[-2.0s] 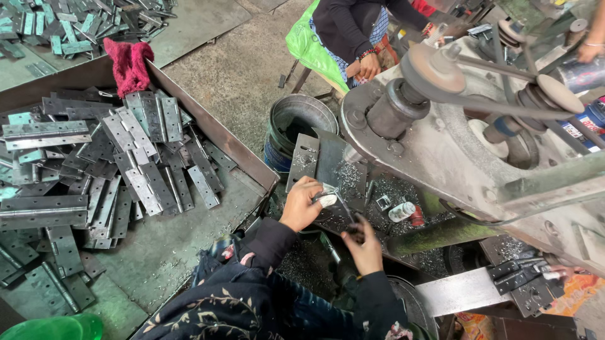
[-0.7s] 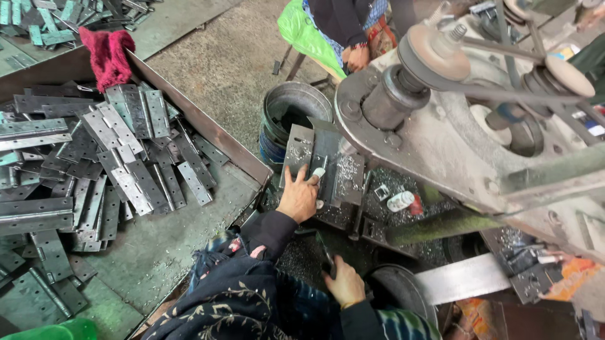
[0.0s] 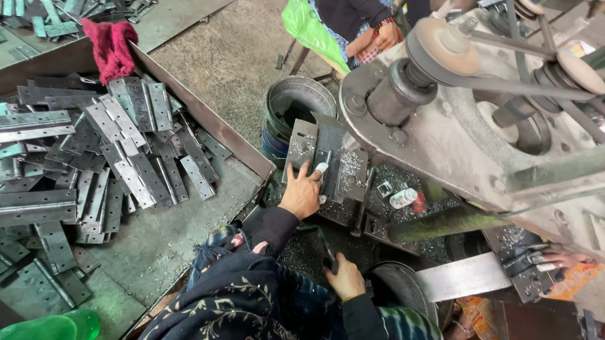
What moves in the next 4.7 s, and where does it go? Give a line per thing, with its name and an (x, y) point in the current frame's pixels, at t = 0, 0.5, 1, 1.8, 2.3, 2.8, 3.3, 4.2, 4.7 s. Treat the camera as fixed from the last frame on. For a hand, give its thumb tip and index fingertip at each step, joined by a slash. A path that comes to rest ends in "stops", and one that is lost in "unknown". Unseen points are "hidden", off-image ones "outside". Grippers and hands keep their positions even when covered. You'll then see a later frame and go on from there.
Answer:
steel butt hinge: (326, 174) (326, 172) (327, 172) (326, 166) (326, 162) (326, 160) (329, 149) (331, 146) (333, 140)
bent metal machine lever: (326, 247) (328, 244) (331, 241) (332, 243) (330, 242) (323, 252) (320, 253) (323, 255) (331, 226)
left hand: (323, 200)/(317, 180) (321, 202)/(316, 187) (319, 201)/(316, 188) (318, 187)/(314, 178) (319, 187)/(313, 179) (321, 186)/(316, 174) (327, 173)/(321, 163) (322, 175)/(318, 166) (258, 157)/(253, 148)
right hand: (325, 271)/(337, 258) (328, 268)/(338, 256) (330, 263)/(341, 255) (332, 266)/(342, 250) (329, 264)/(340, 248) (319, 273)/(332, 263) (317, 272)/(332, 255) (319, 275)/(334, 261) (338, 253)/(348, 235)

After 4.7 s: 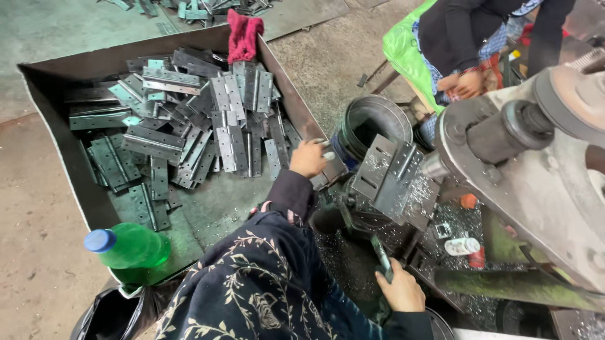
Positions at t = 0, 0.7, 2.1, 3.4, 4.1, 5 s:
steel butt hinge: (273, 159) (262, 179) (251, 199) (397, 197) (399, 183) (407, 172)
bent metal machine lever: (376, 245) (379, 245) (377, 248) (372, 263) (375, 262) (361, 269)
left hand: (328, 158)/(325, 148) (260, 216)/(266, 204) (241, 208)/(237, 189) (374, 218)/(391, 212) (380, 204)/(379, 197) (384, 197)/(384, 190)
right hand: (378, 273)/(392, 259) (379, 273)/(392, 259) (373, 273)/(386, 261) (364, 285)/(380, 271) (368, 282)/(383, 269) (352, 288)/(370, 279)

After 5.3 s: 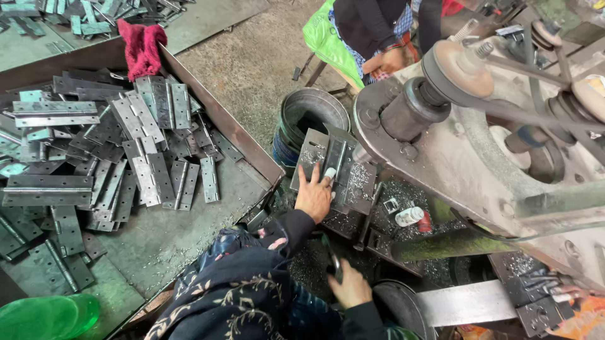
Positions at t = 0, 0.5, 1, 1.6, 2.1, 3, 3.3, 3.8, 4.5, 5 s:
steel butt hinge: (338, 165) (337, 156) (331, 165) (329, 162) (329, 189) (359, 197) (328, 195) (329, 186) (331, 175) (332, 170)
left hand: (330, 194)/(327, 181) (327, 179)/(324, 168) (323, 203)/(316, 198) (325, 187)/(320, 175) (315, 218)/(316, 206) (328, 189)/(328, 178) (318, 185)/(319, 168) (326, 212)/(324, 190) (323, 193)/(320, 189) (325, 190)/(323, 181)
right hand: (329, 276)/(341, 260) (318, 283)/(331, 269) (327, 271)/(339, 256) (323, 272)/(337, 256) (329, 271)/(341, 258) (369, 215)/(377, 209) (331, 222)/(334, 211) (328, 274)/(342, 250) (330, 272)/(342, 254) (324, 279)/(338, 265)

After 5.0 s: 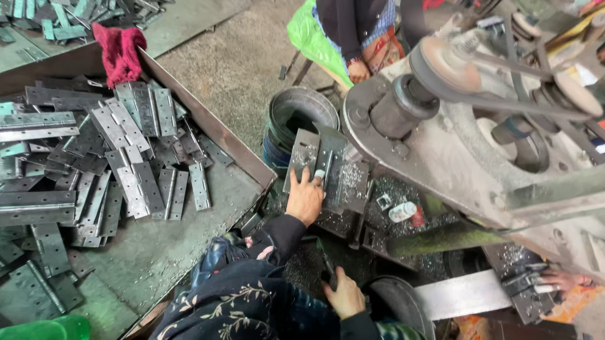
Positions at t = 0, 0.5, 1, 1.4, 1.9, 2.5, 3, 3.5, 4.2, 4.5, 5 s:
steel butt hinge: (327, 170) (329, 166) (330, 153) (332, 153) stops
steel butt hinge: (199, 186) (199, 186) (199, 186) (199, 186) (199, 181) (218, 207) (220, 204) (349, 197) (326, 185) (328, 181) (328, 175)
bent metal machine lever: (325, 259) (319, 267) (328, 256) (324, 263) (327, 242) (327, 240) (328, 243) (333, 250) (328, 253) stops
left hand: (322, 191)/(319, 181) (323, 193)/(321, 186) (329, 185)/(320, 176) (326, 184)/(319, 171) (222, 195)/(208, 180) (209, 233)/(213, 207) (207, 212)/(212, 192) (335, 199)/(349, 186) (310, 213)/(315, 194) (311, 205)/(313, 198) (319, 204)/(315, 194)
right hand: (324, 280)/(337, 264) (316, 285)/(331, 271) (328, 277)/(339, 259) (320, 283)/(335, 267) (331, 272)/(343, 253) (332, 270)/(343, 252) (331, 273)/(343, 255) (332, 275)/(342, 258) (326, 277)/(338, 255) (324, 280)/(337, 263) (326, 277)/(337, 261)

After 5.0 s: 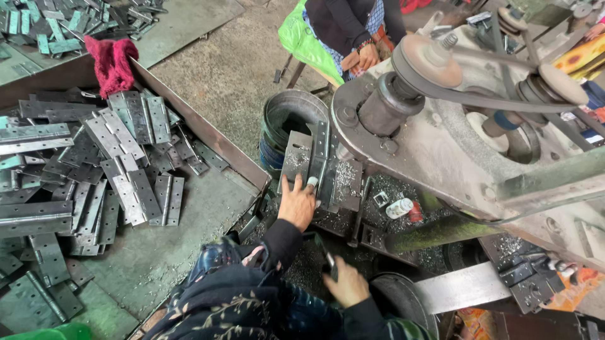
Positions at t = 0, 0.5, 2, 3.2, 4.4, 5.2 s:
steel butt hinge: (320, 173) (324, 169) (324, 146) (328, 181) (326, 186) (321, 181)
left hand: (314, 202)/(310, 193) (318, 194)/(314, 187) (320, 179)/(315, 171) (313, 204)/(314, 191) (304, 177)/(304, 163) (313, 210)/(311, 192)
right hand: (325, 275)/(336, 258) (318, 282)/(332, 267) (318, 284)/(332, 269) (331, 266)/(343, 251) (343, 215)/(340, 200) (327, 273)/(340, 248)

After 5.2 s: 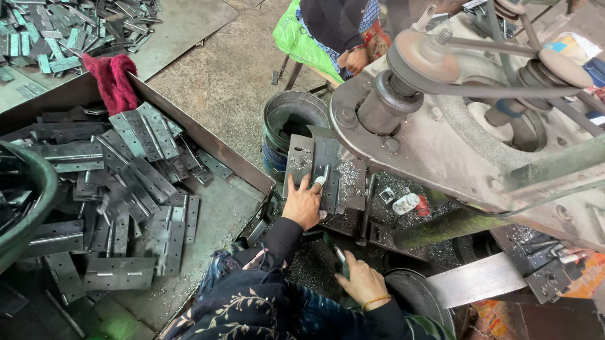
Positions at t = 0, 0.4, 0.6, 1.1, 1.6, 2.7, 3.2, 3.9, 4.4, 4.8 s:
steel butt hinge: (324, 184) (324, 181) (325, 178) (323, 173) (324, 169) (327, 152) stops
bent metal machine lever: (337, 249) (329, 260) (329, 256) (331, 255) (333, 249) (328, 261) (338, 246) (337, 228) stops
left hand: (319, 213)/(315, 196) (318, 210)/(314, 197) (318, 208)/(314, 198) (321, 196)/(315, 192) (320, 193)/(316, 189) (324, 181)/(317, 172) (322, 193)/(318, 175) (213, 249)/(209, 229) (227, 248)/(220, 230) (225, 244)/(222, 230)
right hand: (336, 276)/(348, 250) (328, 283)/(342, 263) (327, 282)/(341, 265) (331, 278)/(344, 260) (334, 274)/(345, 255) (327, 283)/(341, 266) (341, 271)/(350, 253) (343, 253)/(353, 238) stops

